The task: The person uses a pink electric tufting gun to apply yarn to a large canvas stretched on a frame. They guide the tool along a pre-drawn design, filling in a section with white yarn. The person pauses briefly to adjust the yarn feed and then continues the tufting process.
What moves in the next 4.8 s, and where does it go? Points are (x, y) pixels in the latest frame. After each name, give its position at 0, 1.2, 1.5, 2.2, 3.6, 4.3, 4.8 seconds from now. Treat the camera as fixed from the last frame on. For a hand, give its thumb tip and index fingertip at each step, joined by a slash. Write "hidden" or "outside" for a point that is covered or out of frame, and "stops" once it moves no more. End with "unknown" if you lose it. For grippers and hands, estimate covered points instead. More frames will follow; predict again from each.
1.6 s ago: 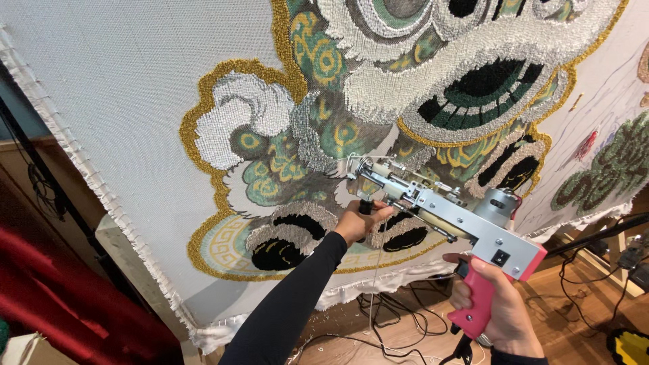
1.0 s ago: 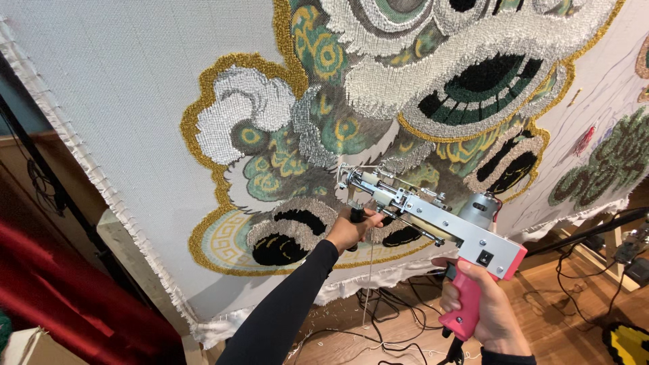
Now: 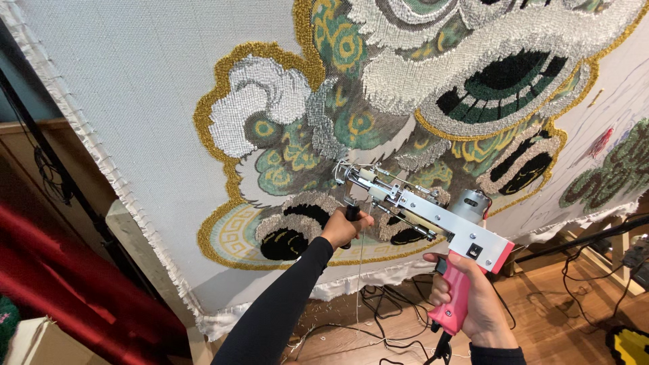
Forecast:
pink and silver tufting gun: (442, 220) (445, 220) (454, 225) (451, 222) (411, 207) stops
white yarn strand: (360, 272) (362, 272) (365, 274) (359, 274) (347, 274) (478, 259) (480, 257)
left hand: (371, 219)/(369, 225) (375, 218)/(376, 219) (377, 221)/(374, 221) (374, 220)/(375, 219) (352, 200)/(350, 203) (348, 190)/(343, 203) (348, 188)/(344, 199)
right hand: (454, 256)/(426, 259) (454, 255)/(428, 258) (465, 262)/(437, 265) (462, 259)/(431, 262) (403, 239)/(389, 244) stops

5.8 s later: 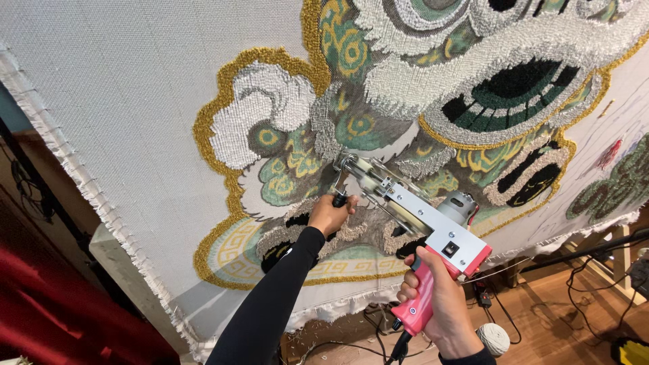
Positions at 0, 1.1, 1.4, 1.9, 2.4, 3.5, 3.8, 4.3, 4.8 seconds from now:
pink and silver tufting gun: (428, 219) (480, 238) (487, 242) (466, 243) (456, 238) (414, 219) (420, 219) (425, 218) (431, 214)
white yarn strand: (376, 269) (389, 284) (391, 287) (377, 290) (371, 290) (483, 275) (486, 274) (487, 274) (496, 271)
left hand: (356, 198)/(352, 208) (399, 219)/(400, 227) (402, 221)/(397, 229) (384, 230)/(388, 234) (374, 229)/(379, 233) (346, 202)/(338, 212) (351, 202)/(343, 214) (355, 201)/(350, 206) (362, 196)/(357, 203)
right hand: (422, 250)/(409, 261) (494, 284)/(484, 287) (501, 292)/(470, 283) (478, 288)/(451, 288) (467, 280)/(440, 281) (410, 253)/(400, 261) (416, 251)/(401, 256) (423, 250)/(406, 255) (428, 248)/(413, 253)

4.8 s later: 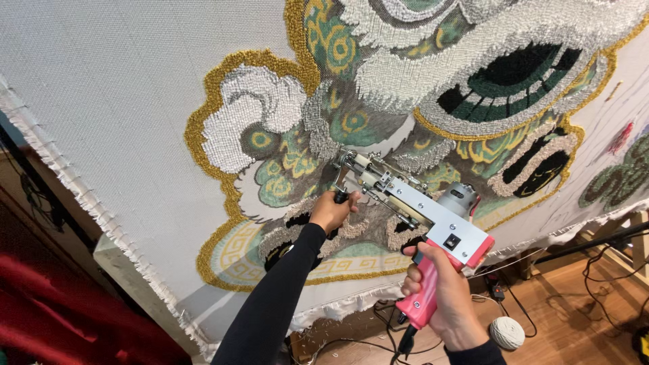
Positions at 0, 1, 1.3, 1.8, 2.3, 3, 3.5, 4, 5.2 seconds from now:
pink and silver tufting gun: (429, 212) (428, 211) (428, 210) (474, 219) (496, 230) (473, 236) (462, 227) (433, 217) (421, 214)
white yarn strand: (499, 269) (370, 260) (498, 269) (401, 265) (411, 275) (387, 284) (379, 277) (371, 269) (501, 270)
left hand: (359, 195)/(355, 202) (360, 189)/(355, 202) (360, 188)/(354, 202) (391, 202)/(392, 196) (404, 212)/(406, 213) (389, 228)/(392, 231) (378, 223)/(381, 228) (365, 209)/(366, 211) (354, 198)/(342, 206)
right hand: (424, 248)/(409, 254) (420, 246)/(412, 254) (422, 247)/(410, 252) (484, 264)/(472, 264) (512, 280)/(489, 276) (488, 283)/(460, 279) (474, 272)/(446, 271) (432, 259)/(413, 259) (417, 254)/(403, 256)

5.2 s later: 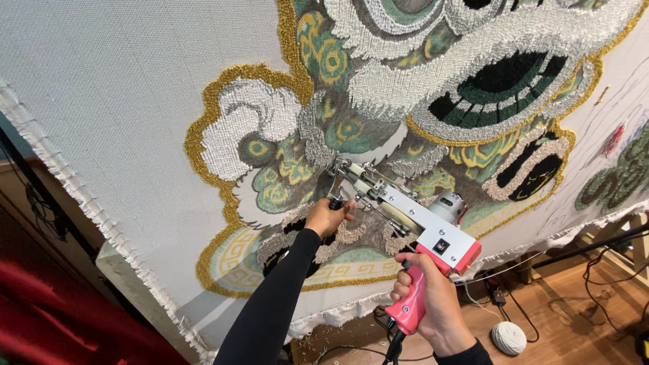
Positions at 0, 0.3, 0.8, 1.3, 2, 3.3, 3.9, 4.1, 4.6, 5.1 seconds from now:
pink and silver tufting gun: (419, 218) (421, 219) (421, 216) (419, 213) (425, 209) (489, 236) (473, 234) (466, 231) (447, 227) (428, 219)
white yarn strand: (499, 273) (499, 275) (503, 276) (381, 256) (510, 267) (416, 280) (405, 279) (397, 277) (391, 274) (375, 258)
left hand: (355, 203)/(344, 211) (359, 203)/(349, 210) (358, 198)/(356, 207) (359, 194)/(358, 202) (364, 188)/(361, 202) (403, 223)/(406, 223) (391, 230)/(393, 233) (386, 228)/(388, 230) (379, 220)/(378, 223) (364, 211)/(365, 215)
right hand: (414, 256)/(401, 259) (415, 257)/(403, 260) (411, 255)/(405, 258) (414, 250)/(411, 251) (421, 246)/(417, 245) (503, 284)/(474, 275) (483, 278)/(458, 271) (479, 273)/(457, 268) (452, 267)/(432, 264) (421, 258)/(407, 255)

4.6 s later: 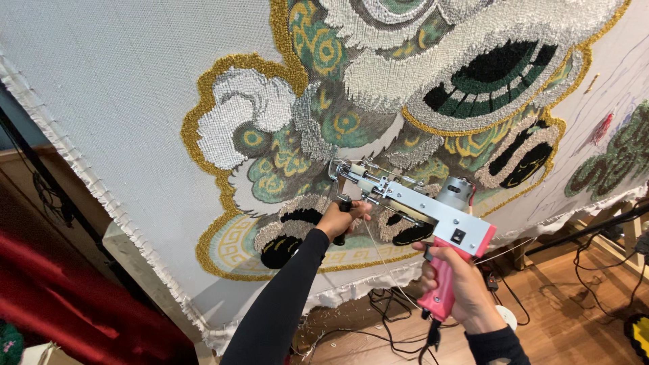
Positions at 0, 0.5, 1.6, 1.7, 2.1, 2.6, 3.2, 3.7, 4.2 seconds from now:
pink and silver tufting gun: (432, 212) (413, 204) (506, 197) (482, 192) (383, 245) (383, 244) (395, 194) (441, 206) (465, 223)
white yarn strand: (378, 259) (363, 243) (432, 231) (432, 224) (534, 207) (498, 139) (358, 288) (369, 291) (375, 275)
left hand: (367, 206)/(367, 209) (353, 198)/(354, 201) (402, 197)/(400, 200) (383, 194)/(379, 194) (319, 226)/(318, 223) (317, 235)/(318, 239) (319, 216)/(324, 218) (354, 216)/(359, 219) (378, 217)/(372, 227)
right hand: (434, 250)/(415, 248) (404, 242)/(391, 239) (475, 280)/(481, 280) (521, 280)/(529, 279) outside unknown

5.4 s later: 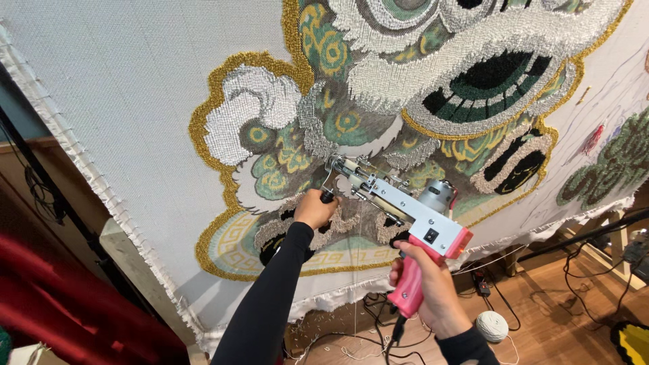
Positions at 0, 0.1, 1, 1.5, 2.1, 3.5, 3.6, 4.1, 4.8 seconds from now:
pink and silver tufting gun: (411, 210) (408, 210) (412, 200) (412, 200) (418, 198) (447, 232) (444, 231) (436, 222) (401, 211)
white yarn strand: (353, 269) (352, 267) (360, 256) (359, 249) (362, 251) (365, 278) (358, 278) (358, 272) (342, 266)
left hand: (342, 199)/(331, 207) (339, 197)/(328, 206) (339, 188)/(327, 193) (343, 184)/(332, 193) (348, 182)/(336, 188) (372, 228)/(373, 234) (369, 228)/(371, 234) (362, 221)/(362, 229) (344, 204)/(348, 208)
right hand: (405, 247)/(398, 246) (399, 246)/(392, 245) (404, 235)/(395, 238) (401, 235)/(397, 236) (406, 235)/(402, 234) (452, 280)/(435, 272) (450, 279)/(432, 269) (438, 267)/(420, 260) (394, 249)/(386, 244)

